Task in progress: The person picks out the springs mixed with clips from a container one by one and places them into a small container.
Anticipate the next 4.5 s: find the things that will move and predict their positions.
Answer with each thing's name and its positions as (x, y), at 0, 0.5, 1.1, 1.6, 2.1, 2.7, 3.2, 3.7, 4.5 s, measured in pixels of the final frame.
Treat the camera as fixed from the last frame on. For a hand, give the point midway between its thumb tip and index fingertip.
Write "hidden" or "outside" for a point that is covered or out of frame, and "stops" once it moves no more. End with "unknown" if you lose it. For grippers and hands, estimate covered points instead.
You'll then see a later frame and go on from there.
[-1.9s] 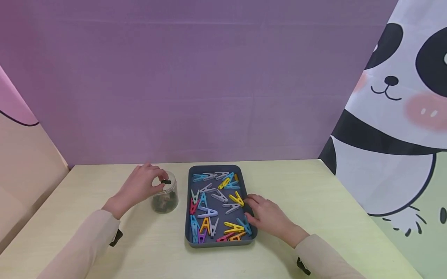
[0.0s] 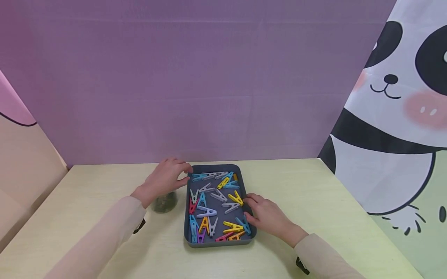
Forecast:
left hand: (201, 176) (215, 174) (228, 172) (238, 168) (244, 170) (242, 173) (243, 176) stops

